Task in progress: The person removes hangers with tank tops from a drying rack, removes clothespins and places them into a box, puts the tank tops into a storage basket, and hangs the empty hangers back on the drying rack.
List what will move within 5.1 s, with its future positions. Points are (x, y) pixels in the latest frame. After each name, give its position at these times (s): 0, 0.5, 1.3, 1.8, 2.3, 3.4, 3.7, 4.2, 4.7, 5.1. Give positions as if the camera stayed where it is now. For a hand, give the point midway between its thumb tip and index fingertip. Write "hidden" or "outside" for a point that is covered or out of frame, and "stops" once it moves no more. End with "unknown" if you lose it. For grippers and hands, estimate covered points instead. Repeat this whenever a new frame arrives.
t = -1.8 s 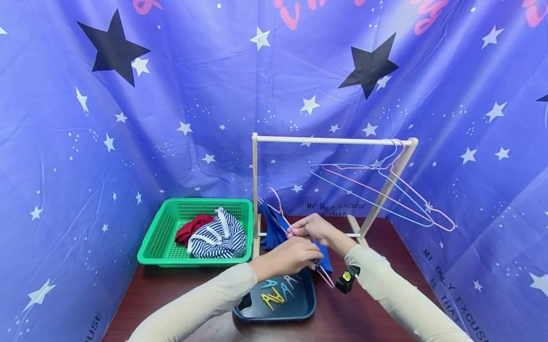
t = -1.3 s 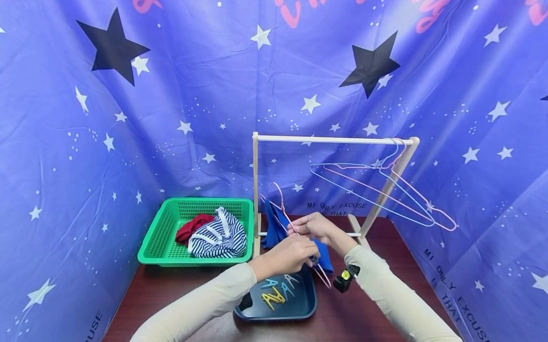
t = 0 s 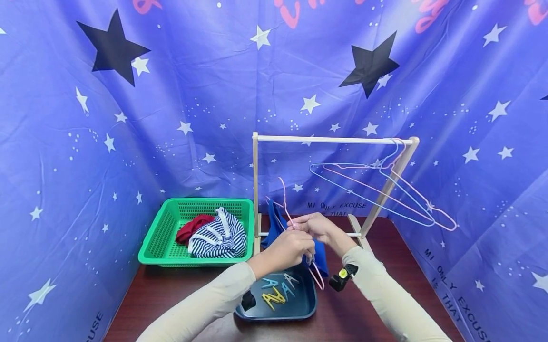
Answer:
pink wire hanger: (292, 230) (294, 230) (296, 234) (297, 234) (298, 235) (298, 236) (299, 237) stops
blue tank top: (287, 237) (291, 239) (296, 242) (295, 241) (295, 242) (295, 244) stops
pale gray clothespin: (308, 257) (304, 252) (291, 261) (293, 271) (298, 284) (298, 301) stops
left hand: (319, 252) (316, 243) (302, 255) (301, 269) (307, 286) (305, 302) (300, 303) (297, 305) (295, 302) (294, 301)
right hand: (298, 227) (305, 228) (301, 226) (304, 228) (304, 229) (307, 230) (310, 231) (310, 232) (310, 233) (315, 231)

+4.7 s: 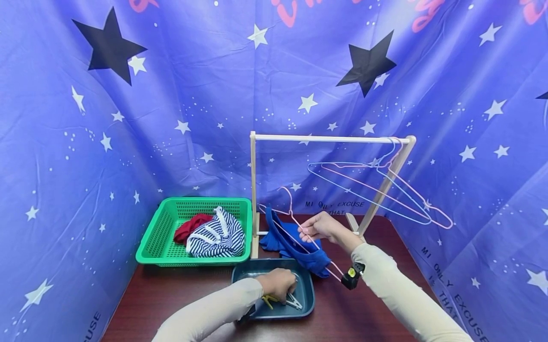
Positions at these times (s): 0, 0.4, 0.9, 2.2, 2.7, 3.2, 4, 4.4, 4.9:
pink wire hanger: (298, 237) (301, 234) (309, 221) (313, 209) (309, 206) (309, 206) (313, 208) stops
blue tank top: (294, 244) (297, 244) (303, 244) (305, 235) (303, 233) (302, 232) (300, 230) (298, 231) (300, 237)
left hand: (293, 301) (292, 300) (295, 297) (280, 207) (277, 204) (272, 204) (256, 200) (252, 203) (262, 215)
right hand: (308, 231) (313, 230) (326, 220) (337, 207) (334, 202) (335, 202) (342, 206) (343, 208) (339, 209)

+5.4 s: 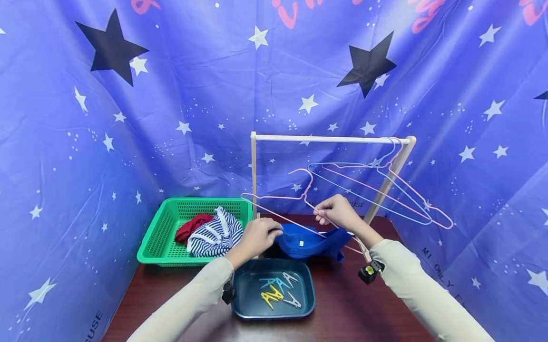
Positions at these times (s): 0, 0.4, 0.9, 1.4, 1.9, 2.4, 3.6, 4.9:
pink wire hanger: (303, 213) (290, 217) (279, 217) (277, 216) (273, 215) (264, 214) (289, 203) (318, 218)
blue tank top: (308, 243) (314, 245) (308, 248) (308, 249) (306, 250) (305, 250) (302, 249) (273, 224)
left hand: (289, 231) (312, 241) (322, 244) (323, 242) (320, 243) (316, 245) (296, 234) (269, 188)
right hand: (323, 213) (305, 217) (293, 219) (289, 217) (286, 217) (280, 217) (311, 203) (339, 219)

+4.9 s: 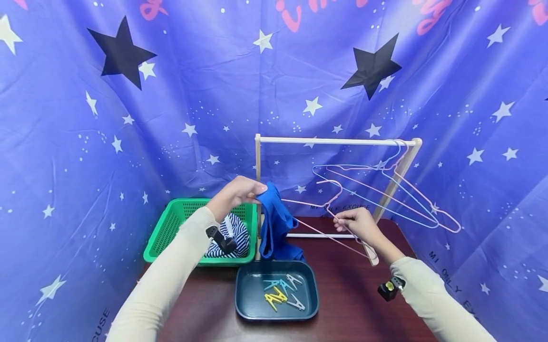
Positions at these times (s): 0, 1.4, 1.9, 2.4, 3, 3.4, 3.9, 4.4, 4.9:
blue tank top: (277, 225) (235, 165) (221, 170) (208, 175) (228, 203) (229, 216) (227, 223) (228, 230) (233, 230)
left hand: (273, 189) (215, 89) unknown

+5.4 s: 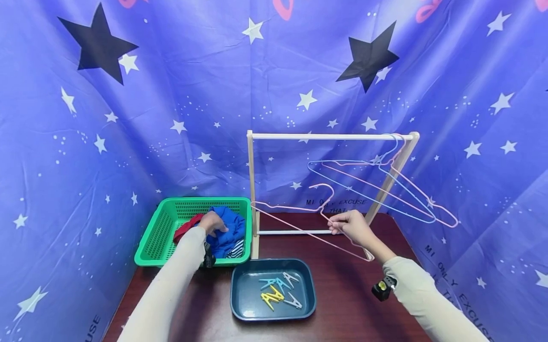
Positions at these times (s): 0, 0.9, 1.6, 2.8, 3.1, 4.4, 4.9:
pink wire hanger: (316, 222) (317, 223) (321, 218) (359, 178) (353, 178) (346, 179) (345, 178)
right hand: (338, 224) (339, 224) (344, 218) (381, 176) (375, 176) (366, 182) (365, 182)

